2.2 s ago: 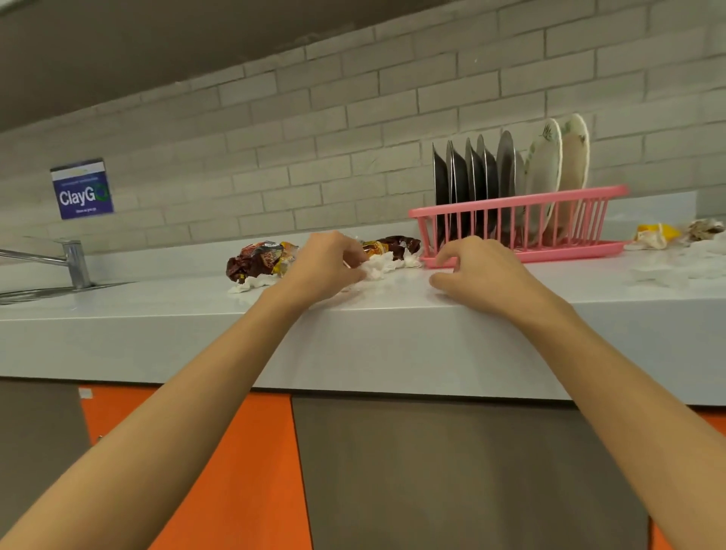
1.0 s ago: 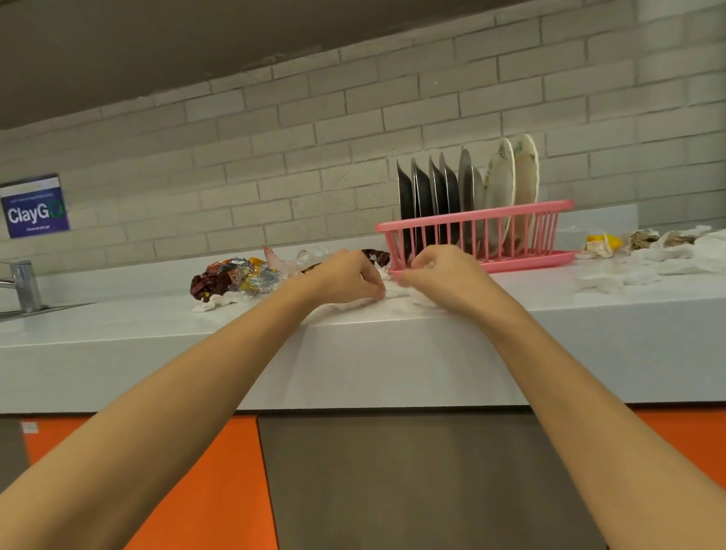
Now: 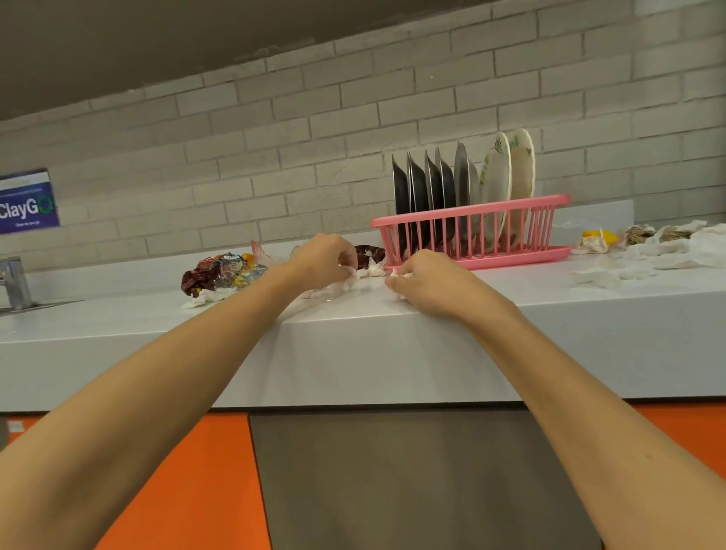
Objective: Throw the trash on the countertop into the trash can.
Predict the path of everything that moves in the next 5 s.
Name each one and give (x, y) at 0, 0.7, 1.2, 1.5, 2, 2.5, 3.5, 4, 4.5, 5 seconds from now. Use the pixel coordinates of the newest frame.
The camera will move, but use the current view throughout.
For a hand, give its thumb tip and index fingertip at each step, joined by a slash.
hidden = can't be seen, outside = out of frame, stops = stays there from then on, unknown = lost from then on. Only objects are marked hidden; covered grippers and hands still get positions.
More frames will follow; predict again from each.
crumpled white tissue: (394, 274) (406, 265) (451, 364) (471, 513) outside outside outside hidden hidden hidden
crumpled white tissue: (344, 281) (367, 299) (348, 357) (383, 498) outside outside outside hidden hidden hidden
crumpled white tissue: (607, 276) (607, 276) (607, 276) (607, 276) (607, 276) (607, 276) (607, 276) (607, 276) (598, 267) (586, 262)
left hand: (348, 269)/(351, 270) (378, 288)/(365, 302) (388, 328)/(397, 331) (413, 465)/(419, 483) outside outside outside (515, 392)/(528, 399) (515, 278)/(528, 281) (493, 287)/(501, 291)
right hand: (386, 279)/(410, 298) (408, 270)/(403, 281) (427, 320)/(423, 343) (437, 459)/(478, 525) outside outside outside (561, 422)/(611, 474) (591, 263)/(607, 253) (571, 262)/(604, 278)

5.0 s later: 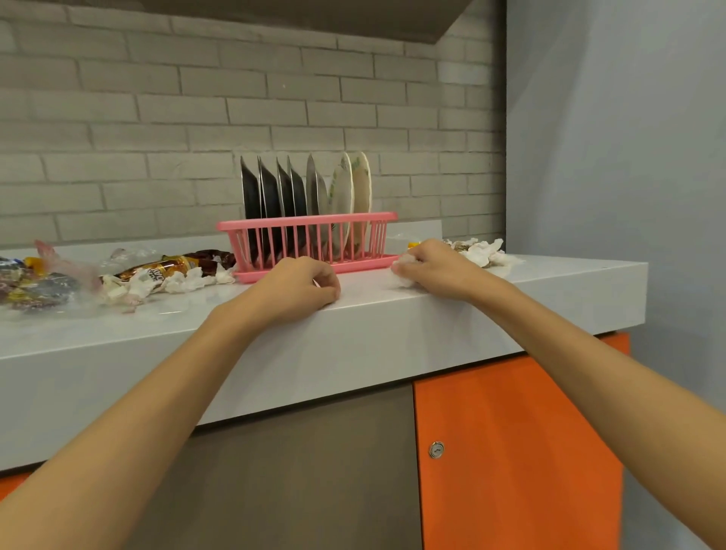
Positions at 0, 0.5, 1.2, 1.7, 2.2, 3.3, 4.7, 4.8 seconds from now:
crumpled white tissue: (404, 268) (365, 254) (245, 273) (255, 266) (250, 269) hidden (293, 266) (290, 267)
clear plastic wrapper with pink edge: (68, 272) (68, 272) (68, 272) (62, 277) (85, 255) (183, 261) (226, 252) (248, 241)
left hand: (335, 291)/(342, 294) (319, 281)/(330, 283) (95, 278)/(96, 250) (61, 268)/(64, 270) (49, 227)/(49, 226) (184, 249)/(208, 224) (218, 192)/(238, 202) (226, 188)/(249, 194)
right hand: (394, 268)/(416, 280) (355, 253)/(365, 276) (232, 276)/(248, 304) (228, 269)/(258, 294) (226, 272)/(255, 297) (283, 292)/(279, 287) (262, 278)/(296, 284) (253, 283)/(287, 288)

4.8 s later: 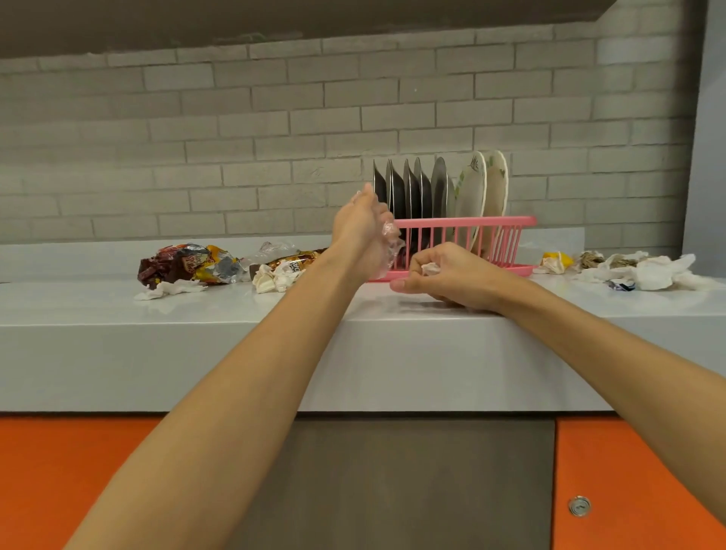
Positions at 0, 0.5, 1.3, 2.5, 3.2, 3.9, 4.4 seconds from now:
crumpled white tissue: (430, 269) hidden hidden hidden outside outside outside
clear plastic wrapper with pink edge: (389, 240) (434, 242) (409, 243) hidden outside outside outside
left hand: (372, 188)/(391, 194) (434, 220)/(438, 234) (413, 219)/(422, 221) outside outside outside outside
right hand: (391, 282)/(422, 290) (431, 236)/(441, 268) (464, 237)/(498, 265) outside outside outside outside

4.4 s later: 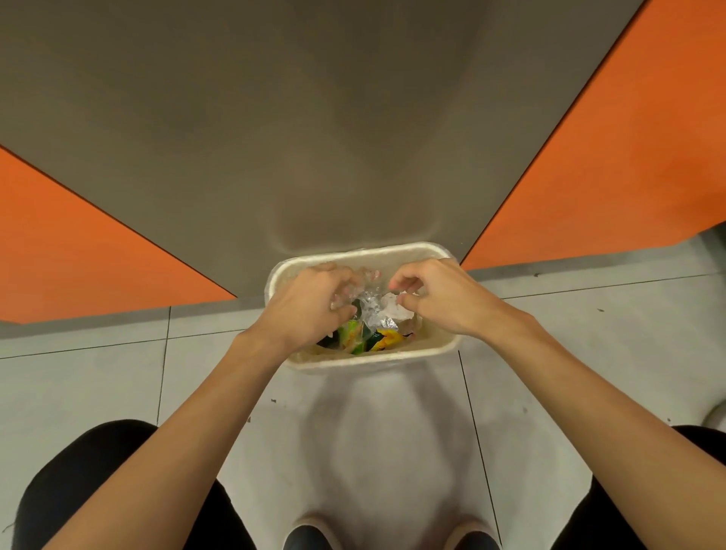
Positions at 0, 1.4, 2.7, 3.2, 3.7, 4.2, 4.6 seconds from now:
clear plastic wrapper with pink edge: (361, 293) (374, 301) hidden hidden hidden hidden hidden
left hand: (354, 306)/(359, 284) (367, 270)/(383, 279) unknown
right hand: (401, 294)/(389, 287) (422, 276)/(417, 290) unknown

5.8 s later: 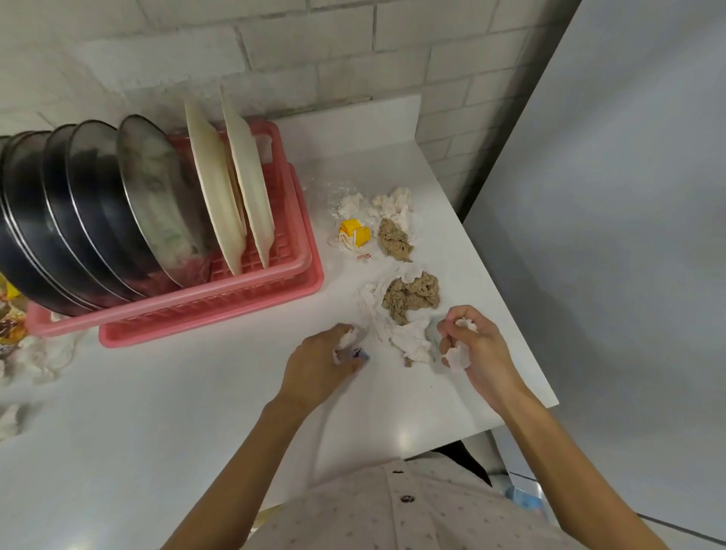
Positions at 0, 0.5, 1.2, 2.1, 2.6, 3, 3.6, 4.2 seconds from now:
white tissue piece: (346, 341) (367, 351) (375, 420) outside (240, 521) (263, 493) (263, 513) hidden
white tissue scrap: (458, 349) (441, 383) (438, 443) (328, 501) (296, 517) (299, 489) (286, 508) hidden
small blue wrapper: (360, 354) (390, 354) (385, 425) hidden hidden hidden hidden hidden
left hand: (366, 354)/(357, 333) (382, 365)/(374, 354) (379, 438)/(387, 438) outside (240, 523)/(244, 525) (266, 497)/(265, 490) (262, 525)/(268, 522) outside
right hand: (445, 327)/(448, 326) (429, 351)/(424, 391) (426, 445)/(422, 474) outside (286, 526)/(284, 522) (294, 501)/(297, 490) (292, 515)/(292, 509) outside

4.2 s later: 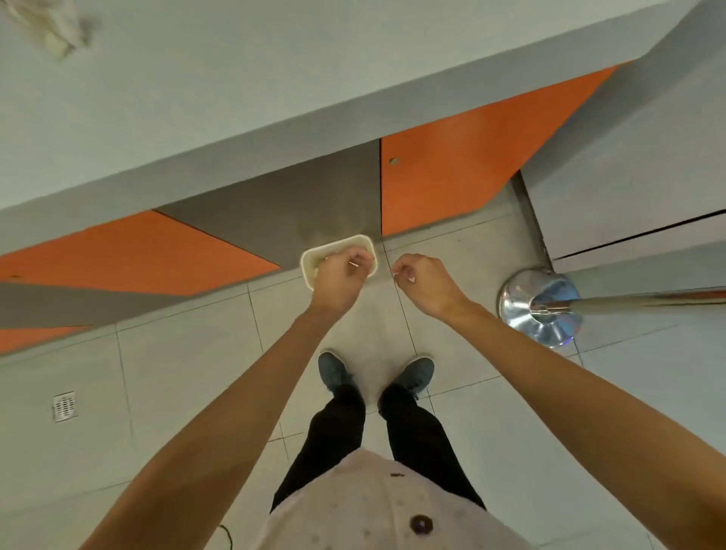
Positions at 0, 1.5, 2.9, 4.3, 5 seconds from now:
crumpled white tissue wad: hidden outside outside outside (447, 47)
left hand: (362, 270)/(372, 265) outside outside outside outside
right hand: (400, 278)/(393, 275) outside outside outside outside/(420, 25)

